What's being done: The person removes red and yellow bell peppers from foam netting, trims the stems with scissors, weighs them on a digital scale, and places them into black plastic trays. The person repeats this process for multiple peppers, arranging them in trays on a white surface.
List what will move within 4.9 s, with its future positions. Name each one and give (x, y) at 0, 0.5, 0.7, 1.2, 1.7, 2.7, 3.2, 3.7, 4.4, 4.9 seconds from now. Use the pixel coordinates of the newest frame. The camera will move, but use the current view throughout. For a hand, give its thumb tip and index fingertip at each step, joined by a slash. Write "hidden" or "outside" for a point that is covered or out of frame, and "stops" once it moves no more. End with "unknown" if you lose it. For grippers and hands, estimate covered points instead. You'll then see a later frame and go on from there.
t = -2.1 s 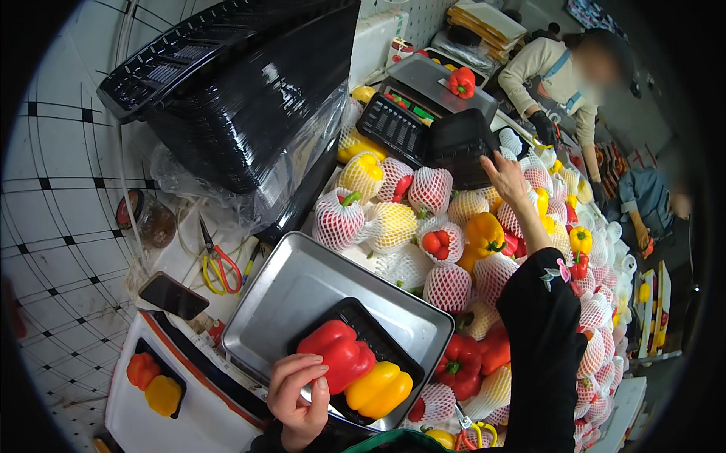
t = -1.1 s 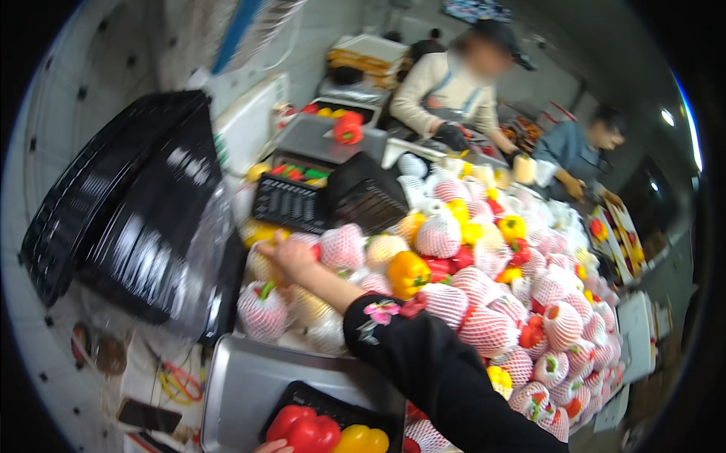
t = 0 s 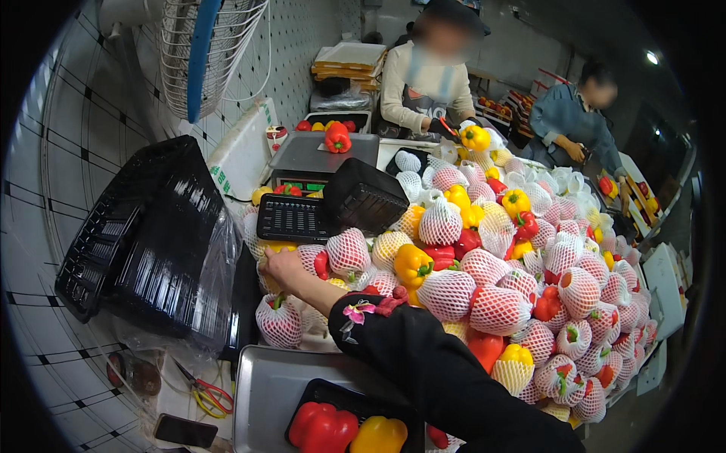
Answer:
large yellow bell pepper: (273, 270) (284, 266) (317, 281) outside outside outside outside outside outside outside
white foam net sleeve: (270, 273) (279, 268) (308, 287) outside outside (620, 357) (570, 436) stops
yellow and orange scissors: (514, 421) (514, 421) (514, 421) (514, 421) (514, 421) (514, 421) (500, 413) (521, 421) (479, 452) (500, 396)
left hand: outside outside outside outside/(412, 445) outside/(427, 451) outside outside outside/(402, 449) outside/(425, 452) outside
right hand: (282, 282)/(267, 270) (294, 277)/(279, 263) (322, 292)/(305, 261) outside/(480, 432) outside (632, 274)/(651, 255) (509, 424)/(517, 409) (518, 438)/(529, 409) outside/(494, 439) (503, 412)/(521, 396)

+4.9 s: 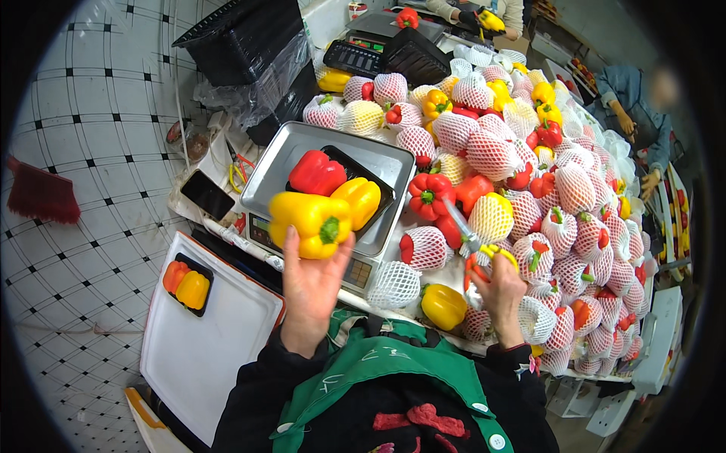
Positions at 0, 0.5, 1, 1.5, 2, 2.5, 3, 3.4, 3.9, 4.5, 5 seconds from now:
large yellow bell pepper: (309, 223) (275, 222) (330, 184) (350, 190) (350, 190) (350, 190) (350, 190) (349, 189) (332, 201) stops
small yellow bell pepper: (357, 200) (357, 200) (438, 176) (523, 208) (518, 217) (526, 221) stops
deep red bell pepper: (316, 173) (316, 173) (316, 173) (316, 173) (316, 173) (316, 173) (312, 170) (314, 168) (290, 180) stops
black plastic tray: (341, 188) (341, 188) (341, 188) (341, 188) (341, 188) (341, 188) (341, 188) (331, 190) (317, 197) stops
left hand: (288, 228)/(312, 209) (283, 243)/(261, 211) (337, 209)/(306, 169) (373, 236)/(361, 209) (416, 295)/(411, 291) (221, 155)/(232, 148) (295, 162)/(296, 156) (321, 187)/(303, 142) (295, 192)/(281, 156) (263, 177)/(261, 155) (410, 299)/(412, 271)
right hand: (473, 271)/(494, 263) (383, 250)/(387, 197) (428, 199)/(445, 147) (519, 210)/(540, 187) (501, 234)/(510, 196) (472, 268)/(474, 233) (386, 238)/(391, 195) (354, 224)/(378, 172) (480, 227)/(497, 198) (475, 225)/(480, 201) (459, 207)/(472, 180)

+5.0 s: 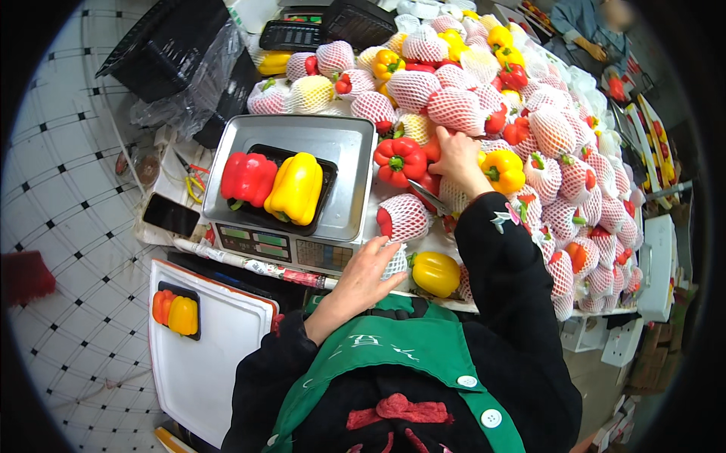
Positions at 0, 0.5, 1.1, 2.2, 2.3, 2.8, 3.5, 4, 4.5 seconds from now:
deep red bell pepper: (248, 179) (248, 179) (255, 172) (179, 199) (180, 206) (386, 242) (412, 233) (457, 80) (470, 92)
orange-red bell pepper: (436, 149) (451, 125) (448, 133) (248, 175) (258, 179) stops
left hand: (402, 275)/(398, 245) (380, 251)/(378, 232) (254, 180)/(238, 162) (151, 222)/(169, 204) (153, 232)/(169, 211) (361, 250)/(368, 226) (393, 267)/(386, 232) (353, 246)/(360, 266) (361, 238)/(362, 260)
right hand: (434, 167)/(443, 137) (445, 138)/(462, 104) (471, 128)/(447, 115) (249, 187)/(250, 146) (257, 190)/(260, 148) (405, 266)/(402, 180) (411, 266)/(424, 197) (455, 107)/(465, 55) (466, 114)/(480, 71)

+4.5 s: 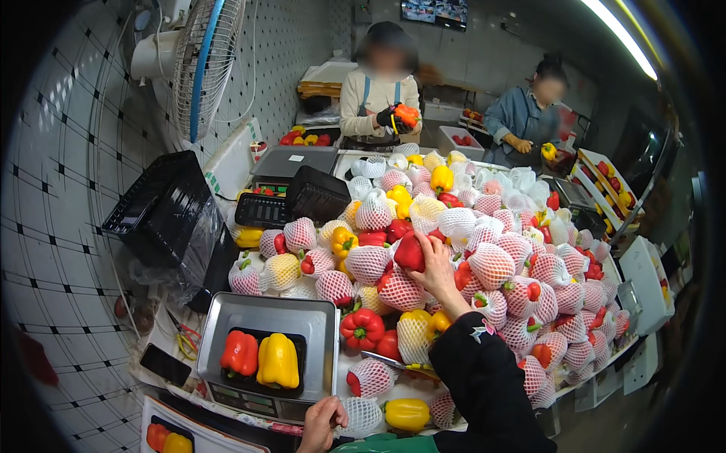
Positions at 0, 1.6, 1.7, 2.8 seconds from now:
large yellow bell pepper: (278, 360) (278, 360) (278, 360) outside
deep red bell pepper: (413, 253) (444, 276) stops
orange-red bell pepper: (239, 352) (243, 350) (242, 350) outside
black plastic tray: (261, 361) (264, 361) (264, 361) outside
left hand: (333, 396)/(336, 413) (242, 348)/(226, 340) (246, 349)/(228, 340) outside
right hand: (413, 273)/(418, 232) (305, 370)/(311, 331) (302, 370)/(309, 330) outside

